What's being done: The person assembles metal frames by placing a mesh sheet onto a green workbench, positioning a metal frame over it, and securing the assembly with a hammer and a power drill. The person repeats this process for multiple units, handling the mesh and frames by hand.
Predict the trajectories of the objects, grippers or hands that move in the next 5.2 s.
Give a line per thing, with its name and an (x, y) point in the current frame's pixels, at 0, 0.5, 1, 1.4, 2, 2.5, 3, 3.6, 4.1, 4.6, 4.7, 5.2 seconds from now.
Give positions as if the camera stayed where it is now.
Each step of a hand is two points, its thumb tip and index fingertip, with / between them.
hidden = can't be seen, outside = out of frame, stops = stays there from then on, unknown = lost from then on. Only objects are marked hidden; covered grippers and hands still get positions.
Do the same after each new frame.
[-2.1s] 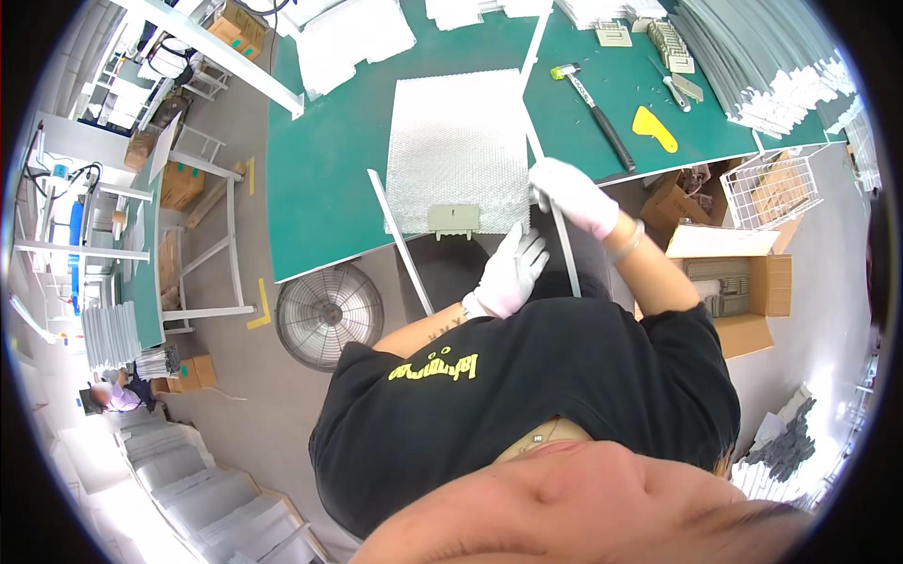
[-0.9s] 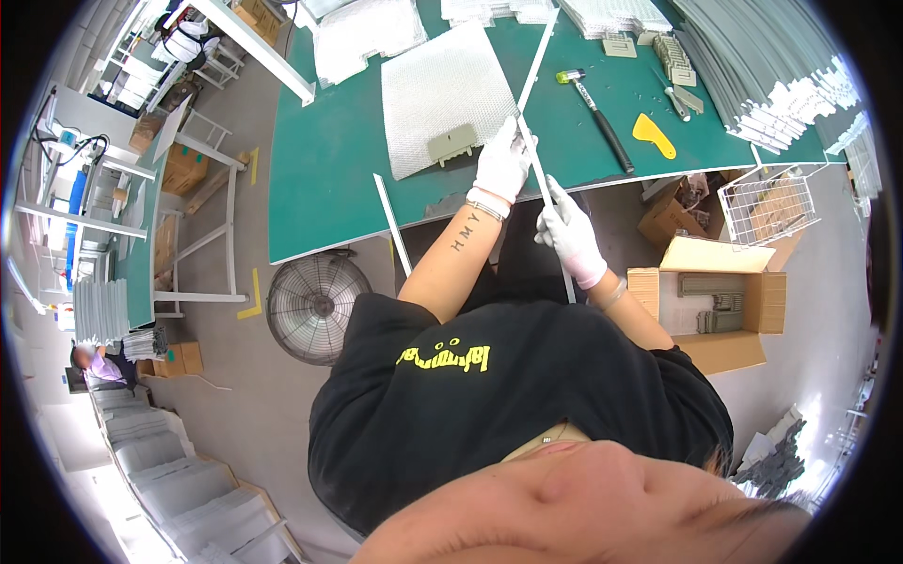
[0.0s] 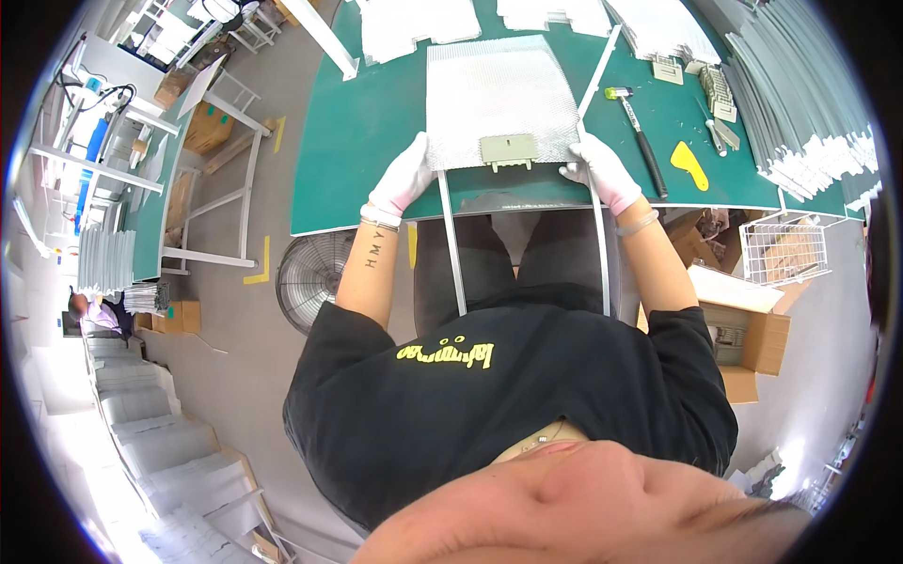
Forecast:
silver mesh sheet with beige latch: (501, 102) (518, 56) (413, 43) outside outside outside outside (506, 40) (494, 63) (495, 59) (496, 63) (488, 75)
folding metal frame: (598, 219) (618, 218) (589, 187) (605, 110) (612, 109) (608, 111) (610, 103) (611, 113) (601, 102) (601, 88) (601, 89) (604, 98)
left hand: (437, 140)/(451, 129) (447, 136)/(419, 101) (354, 212)/(343, 194) (338, 84)/(338, 76) (396, 65)/(386, 44) (400, 72)/(392, 53) (432, 104)/(431, 83) (421, 94)/(414, 94) (421, 93)/(419, 72) (388, 49)/(383, 36) (389, 53)/(385, 41) (385, 81)/(382, 68)
right hand: (572, 144)/(568, 140) (610, 140)/(597, 125) (564, 160)/(547, 123) (590, 37)/(607, 50) (619, 47)/(635, 73) (615, 61)/(627, 79) (590, 92)/(590, 72) (605, 85)/(611, 87) (604, 69)/(606, 60) (605, 42)/(620, 56) (610, 42)/(626, 63) (620, 77)/(639, 96)

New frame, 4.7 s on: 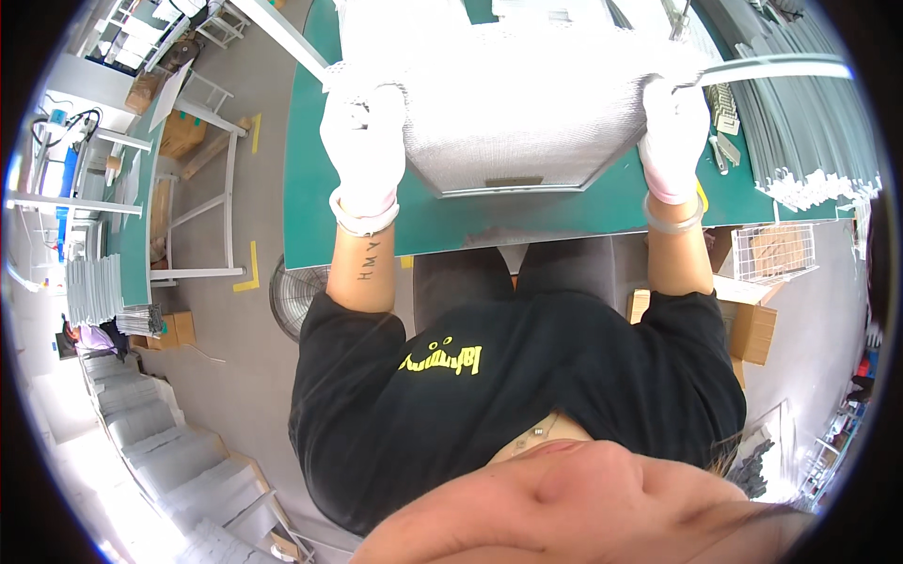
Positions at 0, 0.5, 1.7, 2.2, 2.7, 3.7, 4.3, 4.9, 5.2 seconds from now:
silver mesh sheet with beige latch: (516, 116) (511, 137) (517, 119) (515, 139) (513, 126) (537, 280) (520, 182) (515, 120) (510, 121)
folding metal frame: (628, 147) (631, 159) (633, 148) (623, 154) (628, 140) (632, 239) (630, 163) (622, 124) (623, 123)
left hand: (384, 91)/(378, 77) (382, 130)/(377, 114) (381, 108)/(378, 97) (388, 135)/(396, 119) (386, 115)/(389, 114) (481, 247)/(504, 215) (345, 211)/(356, 200) (391, 106)/(379, 105) (390, 113)/(380, 101)
right hand: (636, 78)/(650, 103) (641, 114)/(658, 137) (625, 89)/(639, 90) (639, 117)/(650, 115) (643, 84)/(643, 66) (659, 325)/(671, 307) (620, 182)/(626, 164) (559, 184)/(589, 145) (604, 148)/(604, 129)

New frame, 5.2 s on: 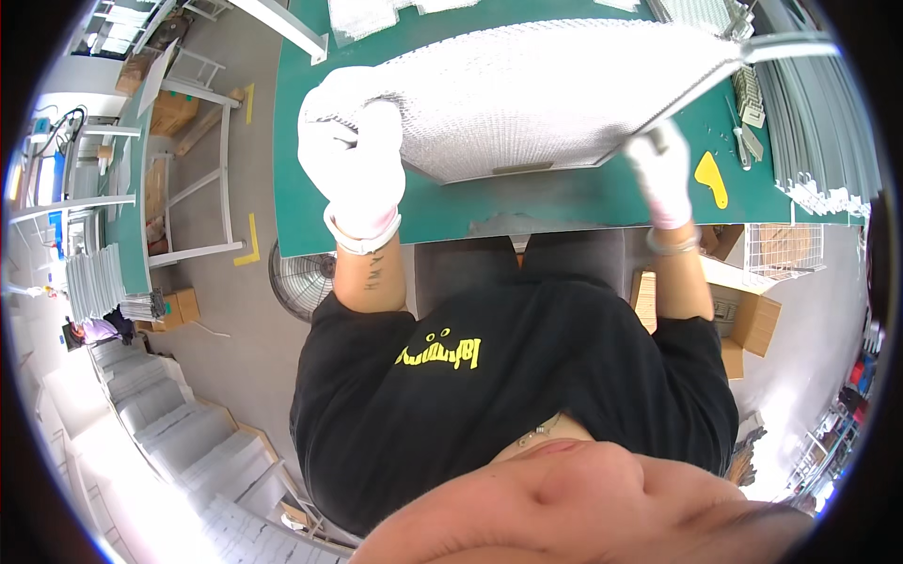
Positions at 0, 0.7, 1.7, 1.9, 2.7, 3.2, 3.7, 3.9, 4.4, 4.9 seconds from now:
silver mesh sheet with beige latch: (525, 107) (549, 282) (550, 263) (545, 210) (542, 117) (544, 123) (537, 136) (530, 132) (518, 132) (515, 119)
folding metal frame: (656, 121) (656, 234) (667, 223) (666, 176) (666, 136) (672, 145) (665, 163) (658, 160) (654, 167) (647, 166)
left hand: (380, 104)/(368, 89) (474, 240)/(491, 211) (464, 286)/(467, 245) (443, 286)/(430, 261) (395, 86)/(399, 70) (401, 99)/(402, 80) (415, 98)/(410, 71) (405, 93)/(388, 72) (402, 71)/(321, 58) (368, 70)/(329, 49)
right hand: (627, 138)/(628, 115) (691, 344)/(703, 315) (695, 336)/(701, 284) (728, 236)/(703, 195) (702, 77)/(688, 22) (716, 82)/(683, 36) (676, 84)/(622, 40) (626, 81)/(580, 47) (571, 60)/(499, 31) (576, 51)/(513, 20)

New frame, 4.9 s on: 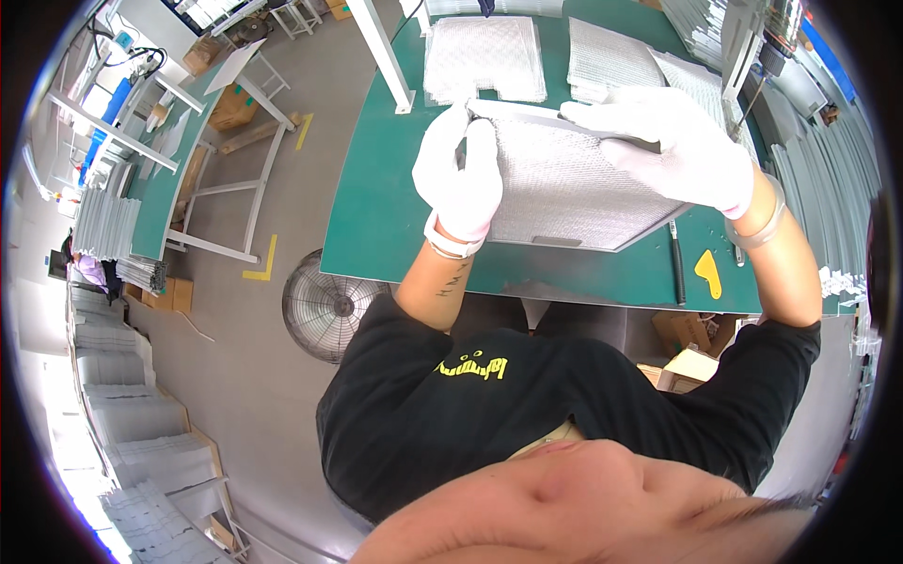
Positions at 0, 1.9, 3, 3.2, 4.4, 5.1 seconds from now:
silver mesh sheet with beige latch: (571, 186) (515, 149) (511, 144) (503, 145) (508, 145) (513, 144)
folding metal frame: (656, 227) (518, 118) (521, 109) (513, 110) (518, 112) (522, 111)
mallet with black handle and yellow-green head: (676, 251) (674, 258) (752, 199) (795, 175) (706, 221) (677, 228)
left hand: (470, 127)/(452, 101) (614, 162)/(625, 153) (643, 176)/(630, 146) (641, 176)/(627, 152) (635, 177)/(628, 150) (644, 168)/(633, 157)
right hand: (619, 145)/(586, 117) (650, 255)/(678, 231) (742, 235)/(745, 187) (769, 223)/(778, 165) (712, 257)/(714, 212) unknown

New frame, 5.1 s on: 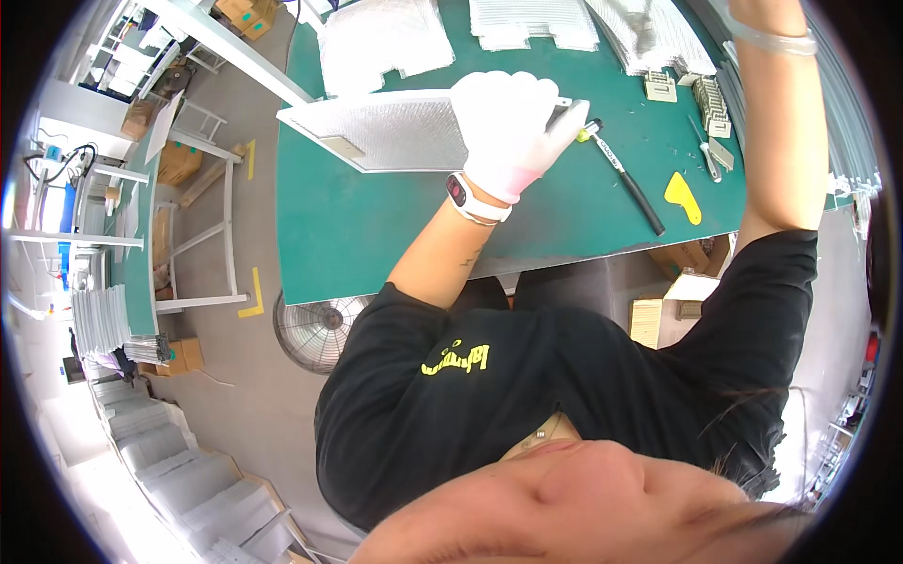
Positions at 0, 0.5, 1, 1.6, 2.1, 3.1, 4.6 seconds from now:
silver mesh sheet with beige latch: (413, 133) (412, 124) (415, 125) (408, 136) (440, 222) (580, 301) (551, 269)
folding metal frame: (412, 94) (412, 86) (413, 89) (406, 103) (495, 177) (601, 275) (560, 221)
power drill with gray screw feeder: hidden outside (536, 14) (587, 6) (650, 31) (642, 123) (741, 19)
left hand: (571, 111)/(553, 104) (580, 106)/(571, 92) (561, 124)/(581, 118) (571, 132)/(558, 130) (458, 333)/(460, 326) (570, 274)/(570, 247) (521, 226)/(517, 200)

